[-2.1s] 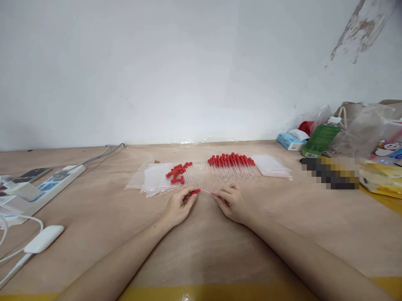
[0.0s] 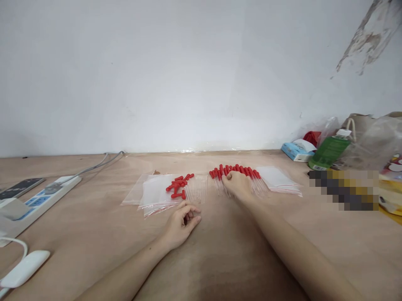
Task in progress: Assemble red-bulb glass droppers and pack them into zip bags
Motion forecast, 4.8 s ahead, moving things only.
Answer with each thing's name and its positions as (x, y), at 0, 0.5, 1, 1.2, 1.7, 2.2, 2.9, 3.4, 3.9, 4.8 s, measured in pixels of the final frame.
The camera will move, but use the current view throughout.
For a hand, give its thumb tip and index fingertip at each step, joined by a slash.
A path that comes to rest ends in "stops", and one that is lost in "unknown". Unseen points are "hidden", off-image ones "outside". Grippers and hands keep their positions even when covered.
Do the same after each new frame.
red rubber bulb: (177, 196) (177, 196) (177, 195) (177, 196) (194, 204) (198, 213) (201, 226) (207, 203) (209, 176) hidden
glass dropper tube: hidden hidden hidden (203, 191) (217, 194) (214, 215) (216, 224) (220, 211) (213, 185) hidden
left hand: (199, 216)/(200, 214) (200, 217)/(200, 218) (178, 196)/(180, 195) (176, 196)/(177, 197) (194, 206)/(198, 204) (201, 215)/(202, 215) (207, 227)/(207, 229) (196, 210)/(196, 202) (187, 203)/(185, 199) (179, 198)/(181, 190)
right hand: (226, 177)/(228, 183) (220, 180)/(223, 186) (206, 181)/(209, 184) (206, 182)/(208, 183) (218, 192)/(214, 190) (220, 218)/(214, 219) (219, 223)/(214, 227) (223, 210)/(223, 214) (212, 182)/(214, 187) (202, 186)/(205, 190)

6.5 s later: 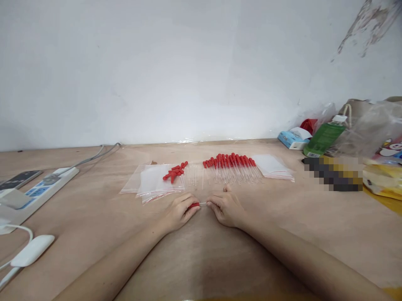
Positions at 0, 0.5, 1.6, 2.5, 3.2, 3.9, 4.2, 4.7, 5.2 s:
red rubber bulb: (194, 205) (205, 173) hidden hidden hidden hidden hidden hidden hidden
glass dropper tube: (207, 204) (213, 185) hidden hidden hidden hidden hidden hidden hidden
red rubber bulb: hidden hidden (172, 177) (193, 193) (195, 200) (197, 199) (205, 167) (205, 164) hidden
glass dropper tube: hidden hidden (200, 180) (209, 195) (209, 198) (207, 199) (212, 178) (210, 175) hidden
left hand: (198, 207)/(200, 207) (186, 190)/(186, 183) (172, 181)/(175, 174) (195, 194)/(194, 188) (198, 201)/(200, 199) (197, 201)/(203, 195) (177, 181)/(180, 178) (175, 184)/(181, 179) (175, 184)/(178, 182)
right hand: (211, 203)/(210, 207) (217, 187)/(216, 195) (204, 179)/(207, 181) (215, 200)/(209, 196) (216, 199)/(209, 200) (213, 202)/(211, 203) (215, 179)/(215, 185) (212, 168)/(215, 173) (196, 174)/(199, 176)

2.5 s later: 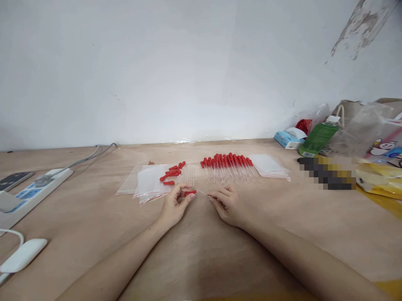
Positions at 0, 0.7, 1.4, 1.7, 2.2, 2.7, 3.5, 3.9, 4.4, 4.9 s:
red rubber bulb: (190, 193) (192, 200) (195, 199) (203, 167) (203, 165) hidden hidden hidden hidden hidden
glass dropper tube: (207, 195) (207, 198) (205, 199) (210, 178) (208, 175) hidden hidden hidden hidden hidden
red rubber bulb: (169, 183) (169, 183) (169, 183) (169, 183) (170, 184) (171, 184) (192, 197) (193, 197) (194, 201) (195, 206)
glass dropper tube: hidden hidden hidden hidden hidden (193, 180) (211, 191) (207, 198) (206, 200) (206, 206)
left hand: (193, 194)/(191, 188) (196, 201)/(198, 199) (194, 201)/(200, 196) (174, 182)/(178, 179) (173, 184)/(178, 179) (173, 184)/(176, 182) (194, 198)/(195, 191) (194, 200)/(198, 195) (196, 203)/(198, 204) (199, 209)/(201, 210)
right hand: (213, 200)/(206, 196) (214, 199)/(207, 200) (211, 202)/(208, 203) (213, 179)/(213, 185) (209, 169)/(213, 173) (193, 174)/(197, 176) (218, 196)/(211, 193) (213, 202)/(208, 201) (215, 200)/(208, 203) (214, 206)/(207, 207)

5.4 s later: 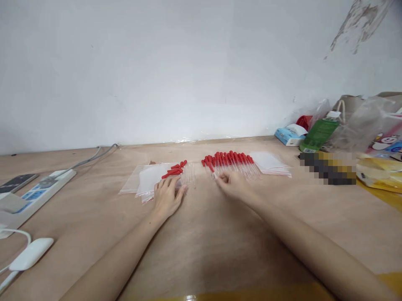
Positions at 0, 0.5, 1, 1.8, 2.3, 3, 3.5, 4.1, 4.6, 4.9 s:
red rubber bulb: (165, 176) (165, 176) (165, 176) (183, 185) (185, 199) (192, 197) (194, 204) (196, 202) (226, 151) (224, 153)
glass dropper tube: hidden hidden (193, 181) (200, 185) (210, 191) (207, 196) (208, 201) (206, 201) (230, 162) (228, 164)
left hand: (184, 186)/(182, 178) (188, 189)/(188, 180) (166, 179)/(170, 174) (180, 186)/(185, 185) (191, 200)/(194, 195) (195, 199)/(197, 197) (198, 205)/(200, 207) (198, 204)/(201, 202) (186, 191)/(186, 185) (186, 191)/(186, 186)
right hand: (219, 180)/(218, 185) (214, 164)/(217, 167) (192, 184)/(197, 184) (207, 187)/(207, 187) (218, 194)/(212, 193) (215, 198)/(209, 199) (217, 198)/(209, 200) (211, 202)/(211, 205) (232, 160)/(231, 163) (230, 161)/(232, 163)

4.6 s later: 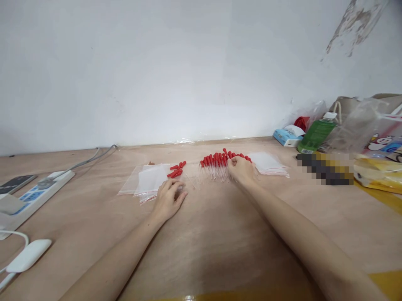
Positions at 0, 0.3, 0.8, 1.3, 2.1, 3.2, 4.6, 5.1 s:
red rubber bulb: hidden hidden (173, 176) (175, 171) (193, 194) (196, 201) (226, 154) hidden
glass dropper tube: hidden hidden (194, 180) (190, 178) (210, 193) (209, 199) (228, 165) hidden
left hand: (185, 192)/(185, 185) (185, 192)/(185, 186) (175, 179)/(177, 177) (178, 172)/(179, 171) (198, 197)/(193, 196) (201, 202)/(202, 203) (176, 181)/(178, 173) (176, 181)/(178, 181)
right hand: (231, 161)/(230, 164) (228, 161)/(231, 164) (195, 181)/(198, 181) (191, 177)/(195, 177) (216, 195)/(211, 194) (213, 199)/(209, 201) (221, 161)/(224, 164) (193, 178)/(197, 178)

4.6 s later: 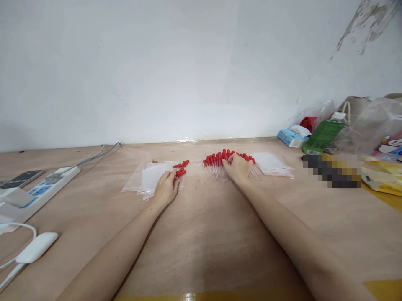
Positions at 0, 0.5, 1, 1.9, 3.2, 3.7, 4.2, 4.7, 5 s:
red rubber bulb: (177, 176) (177, 178) (187, 183) (198, 196) (225, 152) stops
glass dropper tube: hidden (196, 179) (206, 182) (212, 198) (230, 161) (224, 163) hidden hidden hidden
red rubber bulb: hidden hidden (184, 175) (184, 175) (184, 174) (186, 177) (189, 180) (183, 178) (195, 186)
glass dropper tube: hidden hidden hidden hidden hidden hidden (197, 174) (205, 181) (214, 188)
left hand: (178, 179)/(180, 171) (179, 180)/(180, 179) (189, 185)/(189, 183) (201, 198)/(204, 197) (182, 181)/(184, 174) (182, 183)/(187, 179) (187, 185)/(192, 183) (183, 183)/(192, 179) (196, 187)/(191, 187)
right hand: (224, 160)/(227, 164) (196, 177)/(200, 177) (210, 185)/(208, 185) (217, 199)/(210, 198) (234, 162)/(231, 161) (225, 160)/(225, 162) (196, 172)/(200, 170) (211, 182)/(211, 185) (223, 192)/(215, 188)

